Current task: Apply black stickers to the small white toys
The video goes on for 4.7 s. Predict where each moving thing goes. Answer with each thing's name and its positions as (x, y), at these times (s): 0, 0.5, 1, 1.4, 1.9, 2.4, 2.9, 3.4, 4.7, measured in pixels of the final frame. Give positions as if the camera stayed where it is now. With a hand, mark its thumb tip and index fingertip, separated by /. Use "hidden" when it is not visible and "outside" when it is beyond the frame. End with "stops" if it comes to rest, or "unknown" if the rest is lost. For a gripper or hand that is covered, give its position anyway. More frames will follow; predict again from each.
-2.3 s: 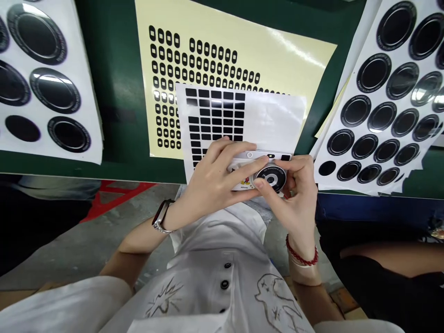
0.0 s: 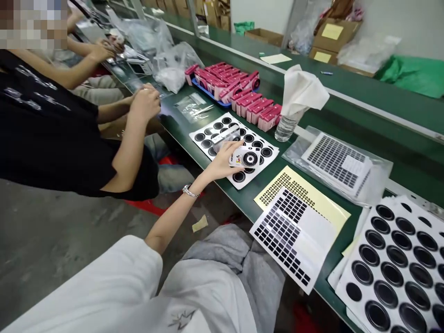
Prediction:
small white toy camera: (245, 157) (238, 153) (231, 149) stops
small white toy camera: hidden hidden (375, 285) (301, 248) (286, 230) (291, 229) (282, 224) (288, 232) (294, 247)
black ring sticker: (250, 159) (243, 153) stops
left hand: (247, 170)/(247, 142) (237, 160)/(239, 144) (247, 171)/(248, 160) (290, 267)/(322, 230) (285, 251)/(291, 204) (292, 239)/(315, 219) (281, 231)/(303, 219) (281, 238)/(306, 228) (287, 251)/(311, 237)

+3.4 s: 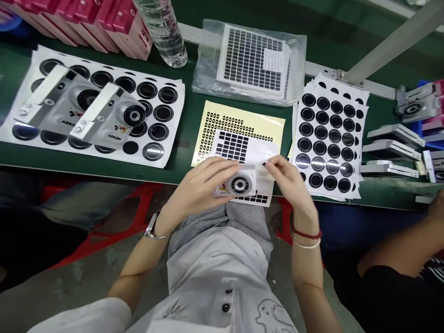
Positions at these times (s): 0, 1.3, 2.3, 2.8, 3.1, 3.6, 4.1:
small white toy camera: (234, 181) (250, 185) (251, 184) stops
left hand: (234, 189)/(246, 168) (247, 192)/(259, 168) (251, 191)/(257, 168) (250, 189)/(256, 168) (249, 192)/(257, 166) (249, 191)/(255, 163) (249, 190)/(254, 163)
right hand: (263, 164)/(265, 171) (265, 170)/(267, 177) (267, 169)/(264, 172) (264, 169)/(265, 175) (263, 167)/(265, 173) (269, 140)/(269, 141) (272, 141)/(273, 142)

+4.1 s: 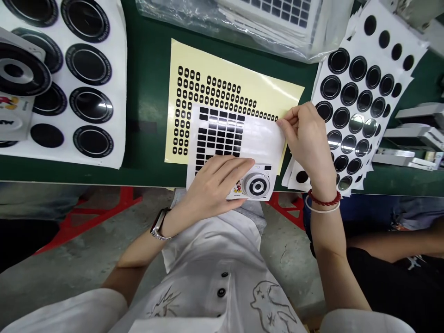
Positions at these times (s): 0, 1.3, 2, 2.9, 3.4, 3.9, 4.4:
right hand: (281, 122)/(284, 124) (260, 162)/(260, 168) (251, 166)/(253, 166) (338, 142)/(331, 145) (330, 137)/(345, 124) (312, 178)/(322, 170) (312, 180)/(329, 181)

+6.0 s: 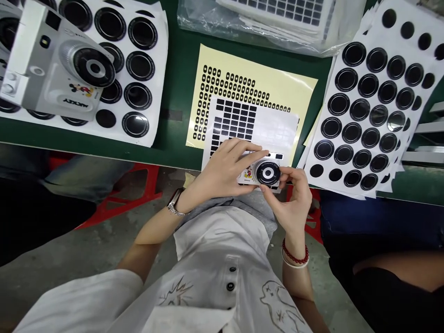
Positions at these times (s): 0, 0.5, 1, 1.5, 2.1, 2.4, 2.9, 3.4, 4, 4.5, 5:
left hand: (258, 179)/(270, 154) (260, 179)/(270, 154) (258, 179)/(272, 153) (257, 179)/(272, 154) (267, 190)/(272, 155) (264, 180)/(276, 161) (267, 185)/(272, 162) (267, 186)/(272, 162) (268, 186)/(272, 154) (268, 189)/(271, 153) (268, 183)/(274, 146)
right hand: (264, 183)/(277, 170) (271, 183)/(281, 166) (268, 180)/(273, 159) (282, 168)/(274, 158) (272, 173)/(274, 162) (266, 175)/(271, 164) (278, 181)/(276, 164) (273, 184)/(276, 163) (279, 163)/(281, 168) (273, 177)/(270, 161) (258, 169)/(270, 165)

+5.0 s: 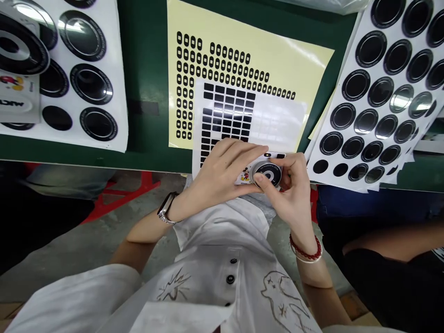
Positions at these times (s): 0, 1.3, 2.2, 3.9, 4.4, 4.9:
small white toy camera: (259, 170) (258, 168) (255, 145) outside stops
small white toy camera: hidden hidden outside outside (258, 157) (268, 152)
black ring sticker: (267, 175) (266, 174) (265, 152) (3, 40) stops
left hand: (267, 187)/(275, 148) (269, 190)/(269, 148) (262, 182)/(267, 135) unknown
right hand: (256, 172)/(269, 166) (267, 162)/(268, 165) (364, 201)/(350, 198) outside (293, 160)/(277, 148) (287, 173)/(282, 171)

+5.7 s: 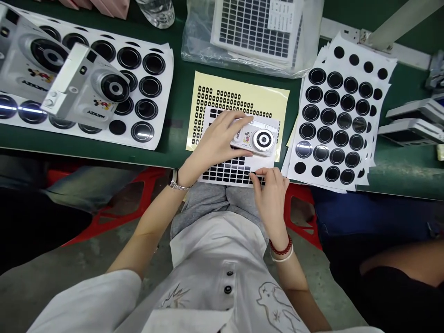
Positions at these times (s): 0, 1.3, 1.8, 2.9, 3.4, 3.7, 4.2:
small white toy camera: (254, 138) (248, 177) (247, 177) (239, 181) (241, 179) stops
left hand: (255, 157)/(255, 118) (248, 183)/(247, 155) (248, 180)/(246, 155) (238, 188)/(239, 161) (239, 186)/(240, 159) (243, 183)/(241, 158) (244, 184)/(239, 159)
right hand: (252, 172)/(254, 176) (268, 161)/(269, 167) (263, 161)/(263, 162) (277, 127)/(279, 126) (279, 126)/(282, 133) (257, 159)/(258, 165) (254, 161)/(255, 167)

